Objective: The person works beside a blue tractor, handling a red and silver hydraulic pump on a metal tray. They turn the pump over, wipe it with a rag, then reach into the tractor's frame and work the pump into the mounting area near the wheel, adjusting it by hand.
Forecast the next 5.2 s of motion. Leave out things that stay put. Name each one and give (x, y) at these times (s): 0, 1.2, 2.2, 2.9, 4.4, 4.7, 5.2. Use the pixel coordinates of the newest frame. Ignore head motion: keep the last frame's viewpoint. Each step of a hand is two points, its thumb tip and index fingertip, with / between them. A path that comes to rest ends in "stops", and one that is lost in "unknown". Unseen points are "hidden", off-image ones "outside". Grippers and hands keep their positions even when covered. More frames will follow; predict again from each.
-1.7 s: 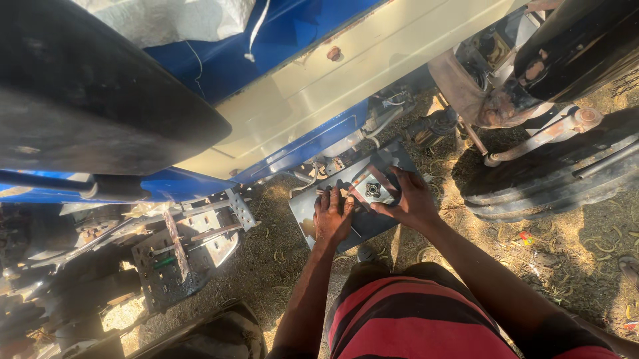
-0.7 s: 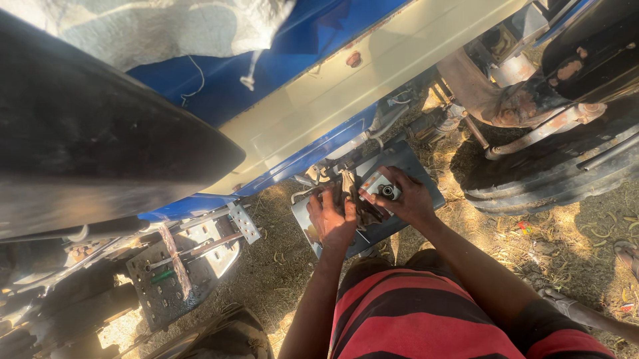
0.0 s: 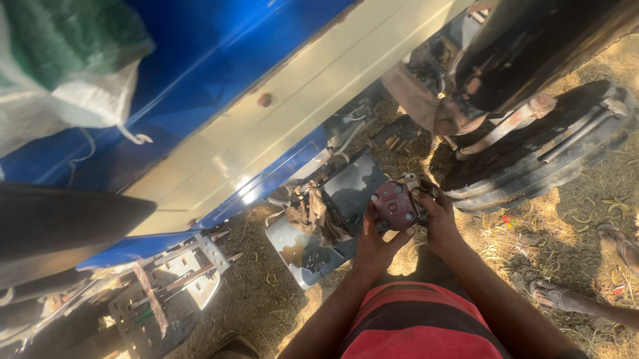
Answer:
red and silver hydraulic pump: (395, 204) (460, 126) (409, 78) (413, 76) (412, 76) (414, 74) (415, 70)
left hand: (410, 233)/(372, 199) (444, 128)/(449, 125) (395, 77)/(391, 75) (401, 73)/(400, 74) stops
right hand: (419, 194)/(415, 181) (571, 154)/(563, 135) (578, 191)/(573, 194) (577, 191)/(570, 193) (566, 180)/(563, 185) (563, 178)/(559, 182) (532, 129)/(527, 119)

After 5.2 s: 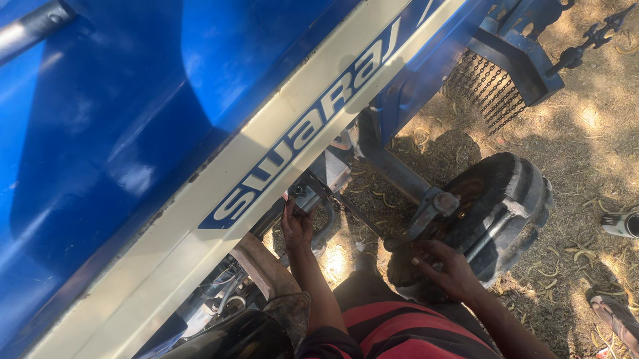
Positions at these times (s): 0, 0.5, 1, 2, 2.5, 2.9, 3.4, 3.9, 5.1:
left hand: (289, 198)/(291, 193) (289, 198)/(295, 193) (289, 198)/(295, 195) (289, 198)/(293, 190) (291, 198)/(294, 186) (292, 195)/(296, 183) (292, 192)/(299, 180) (292, 197)/(299, 184) outside
right hand: (419, 262)/(417, 245) (444, 272)/(444, 261) (405, 246)/(401, 236) (436, 258)/(432, 251) (281, 187)/(283, 180) (272, 189)/(272, 176) (270, 184)/(268, 172) (281, 189)/(279, 184) (428, 316)/(419, 296)

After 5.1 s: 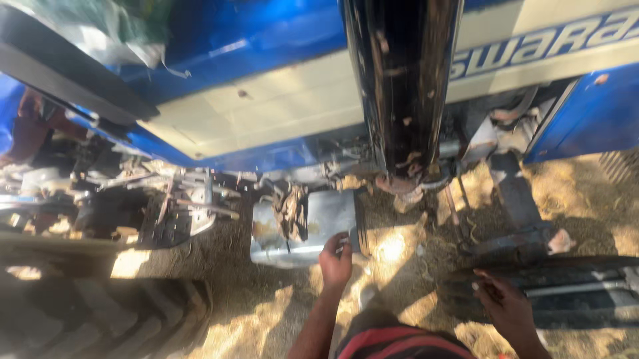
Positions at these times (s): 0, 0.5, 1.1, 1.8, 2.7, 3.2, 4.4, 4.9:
bunch of small dark bolts: outside outside outside outside outside outside (505, 215) (502, 212)
left hand: (347, 243)/(345, 235) (324, 176)/(325, 168) outside outside outside outside (460, 223)/(469, 227) (474, 205)/(475, 205)
right hand: (476, 290)/(479, 272) (507, 79)/(509, 66) outside outside outside outside (512, 214)/(503, 213) (503, 216)/(499, 210)

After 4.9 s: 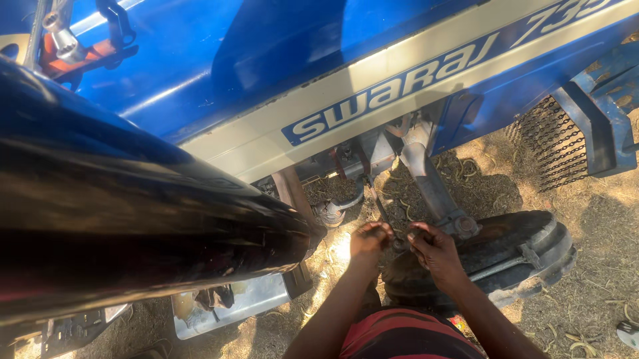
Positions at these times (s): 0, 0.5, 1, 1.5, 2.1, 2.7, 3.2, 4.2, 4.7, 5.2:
bunch of small dark bolts: (409, 233) (459, 265) (456, 267) (455, 267) (458, 270) (461, 272) (452, 266) hidden hidden hidden
left hand: (386, 227)/(387, 226) (360, 168)/(355, 169) (359, 165)/(360, 163) (358, 170)/(362, 175) (357, 161)/(361, 164) (360, 165)/(364, 168) (374, 186)/(380, 187) (360, 161)/(360, 165) stops
right hand: (411, 238)/(407, 230) (460, 267)/(457, 263) (457, 270)/(455, 267) (455, 270)/(452, 265) (459, 274)/(456, 269) (464, 275)/(461, 271) (455, 265)/(448, 265) (482, 298)/(480, 303) (489, 304)/(487, 309) (493, 306)/(491, 310)

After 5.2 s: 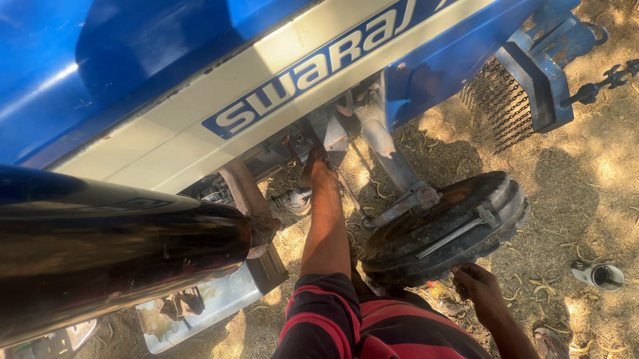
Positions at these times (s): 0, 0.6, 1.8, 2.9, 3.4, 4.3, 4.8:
left hand: (314, 147)/(317, 152) (317, 149)/(318, 152) (313, 146)/(316, 149) (331, 158)/(332, 156) (401, 236)/(397, 229) (318, 158)/(321, 160) (317, 160)/(315, 158)
right hand: (455, 269)/(453, 273) (455, 272)/(452, 275) (453, 272)/(452, 275) (450, 266)/(442, 262) (406, 227)/(404, 230) (443, 254)/(438, 257) (442, 253)/(438, 257)

